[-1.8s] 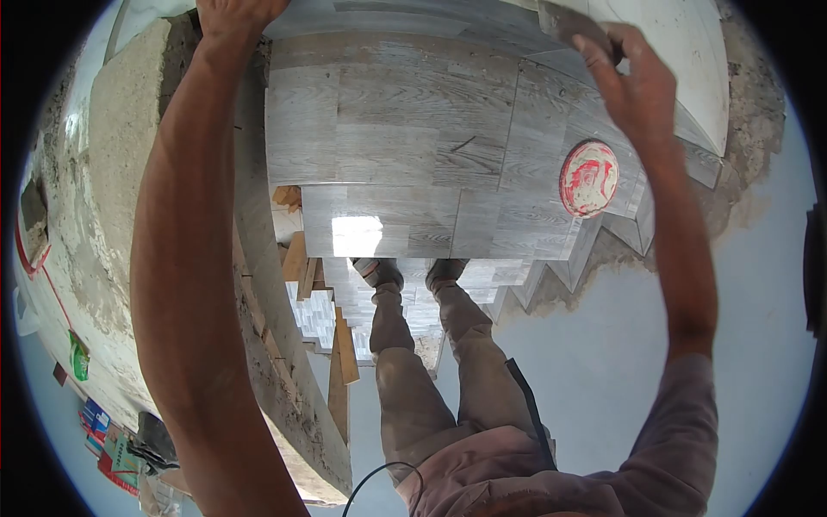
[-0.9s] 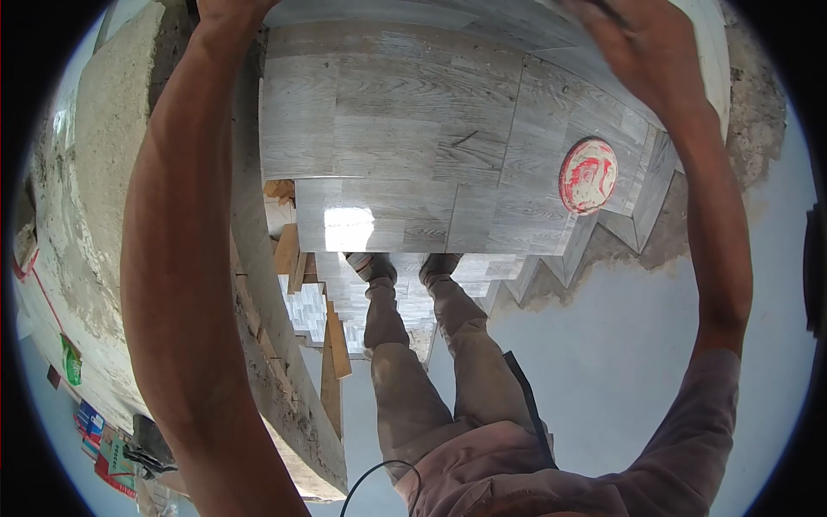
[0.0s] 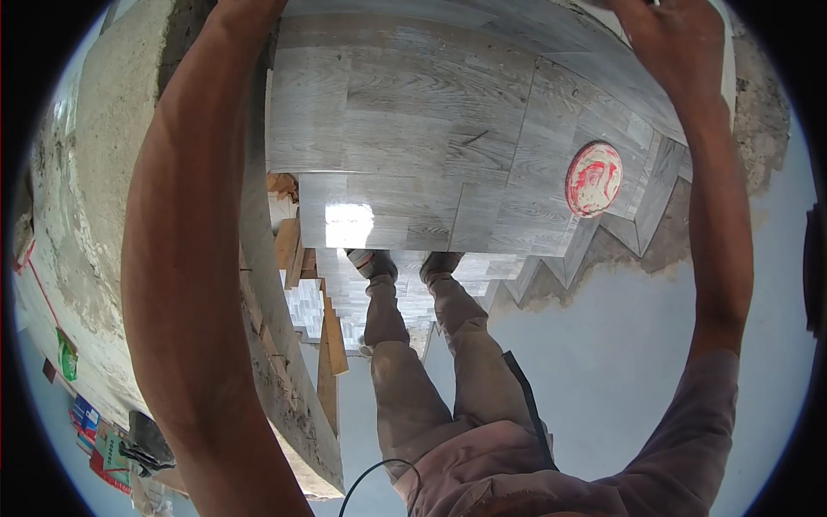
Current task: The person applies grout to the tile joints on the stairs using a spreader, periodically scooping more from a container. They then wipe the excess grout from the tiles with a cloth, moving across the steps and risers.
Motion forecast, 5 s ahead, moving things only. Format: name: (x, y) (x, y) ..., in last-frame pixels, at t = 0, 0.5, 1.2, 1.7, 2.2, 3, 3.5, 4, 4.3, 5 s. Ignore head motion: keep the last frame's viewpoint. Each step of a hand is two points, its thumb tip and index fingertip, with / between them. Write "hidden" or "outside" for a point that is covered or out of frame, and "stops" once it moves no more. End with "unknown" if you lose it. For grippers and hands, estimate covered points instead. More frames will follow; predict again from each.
flat grout spreader: (597, 4) (600, 17) hidden hidden hidden (615, 44) (599, 26) (575, 3) outside (552, 158)

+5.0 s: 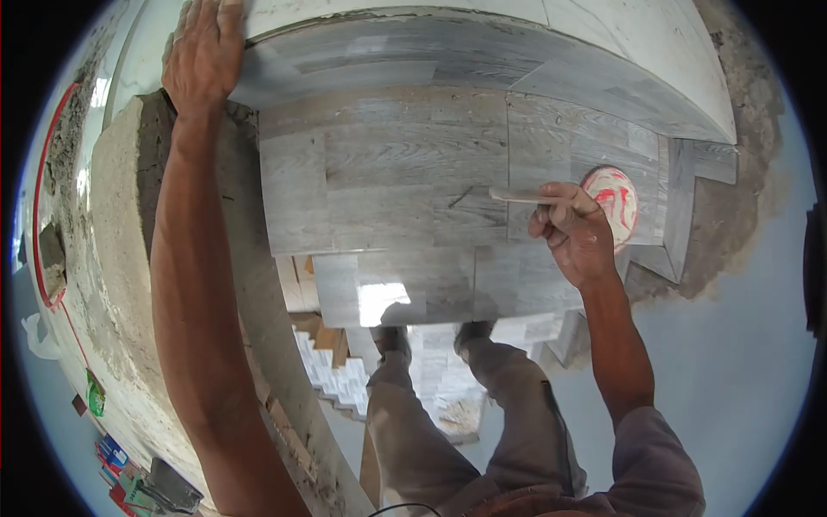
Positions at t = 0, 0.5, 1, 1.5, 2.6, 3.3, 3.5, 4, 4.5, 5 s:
flat grout spreader: (527, 196) (524, 129) (436, 78) (413, 73) (490, 67) (371, 103) (330, 122) (638, 247) (626, 216) (607, 217)
left hand: outside (234, 13)/outside (490, 321)/(510, 319) (436, 254)/(439, 240) (443, 246)/(448, 229) (444, 246)/(449, 230) (442, 247)/(447, 231) (516, 262)/(520, 223) (587, 253)/(590, 194) (589, 251)/(590, 193)
right hand: (558, 204)/(544, 181) (550, 134)/(547, 109) (434, 91)/(408, 89) (420, 81)/(391, 75) (512, 80)/(478, 74) (412, 8)/outside (351, 127)/(363, 97) (645, 257)/(652, 243) (630, 221)/(630, 211) (621, 222)/(616, 217)

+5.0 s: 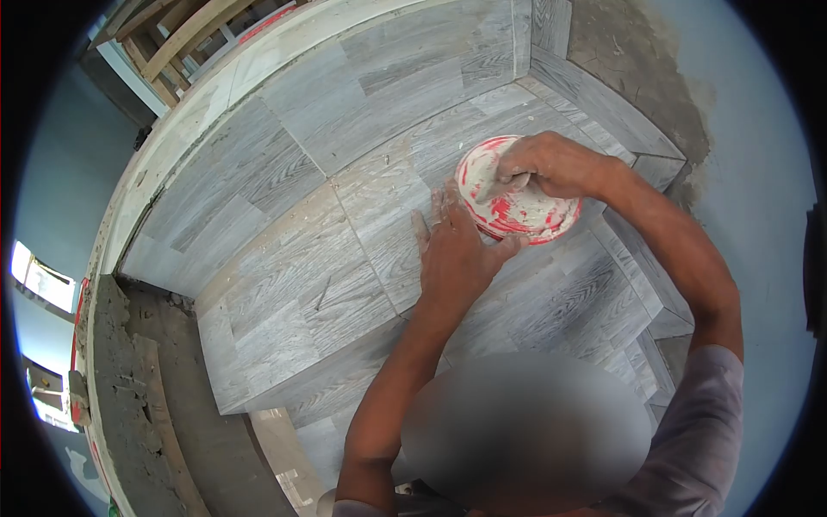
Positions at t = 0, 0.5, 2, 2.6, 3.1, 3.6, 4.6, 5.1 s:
flat grout spreader: (504, 185) (526, 169) (569, 179) (456, 132) (165, 224) (164, 218) (166, 220) (138, 208)
left hand: (524, 241)/(448, 180) (520, 232)/(452, 173) (549, 225)/(493, 156) (414, 331)/(368, 269) (297, 358)/(243, 323) (297, 362)/(246, 323) stops
right hand: (530, 173)/(508, 173) (548, 165)/(525, 165) (583, 166)/(570, 167) (445, 123)/(433, 100) (181, 231)/(155, 240) (183, 229)/(155, 231) (181, 217)/(151, 234) (127, 210)/(111, 215)

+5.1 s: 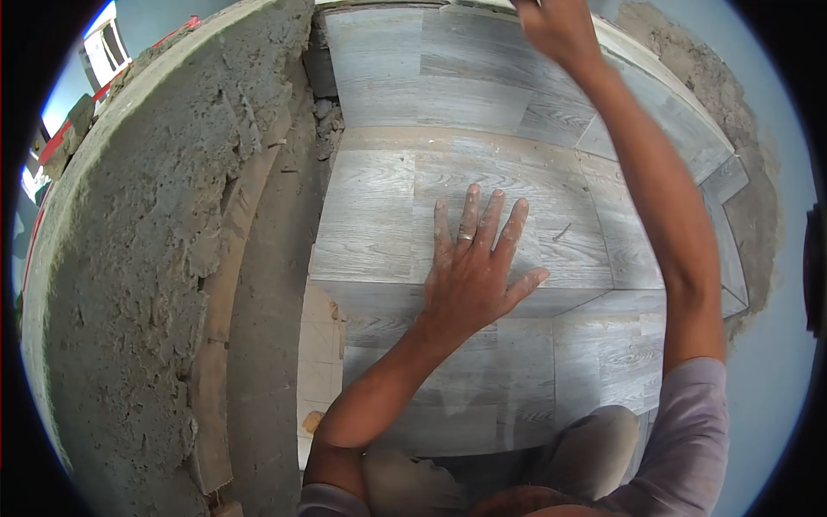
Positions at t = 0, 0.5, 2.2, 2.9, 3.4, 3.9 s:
flat grout spreader: (523, 4) (568, 24) hidden hidden hidden hidden
right hand: outside (576, 22)/(561, 12) unknown

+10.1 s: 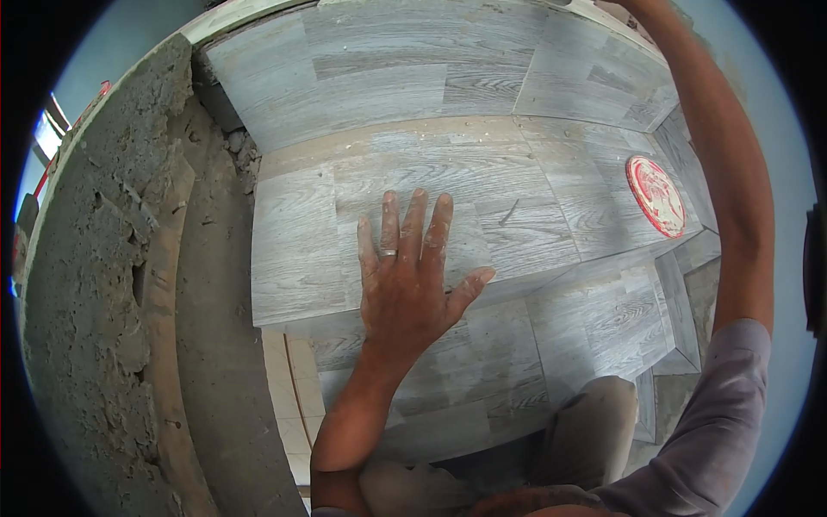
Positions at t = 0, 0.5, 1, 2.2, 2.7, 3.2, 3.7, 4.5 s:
flat grout spreader: hidden hidden hidden hidden hidden (579, 12) (500, 29) (466, 20)

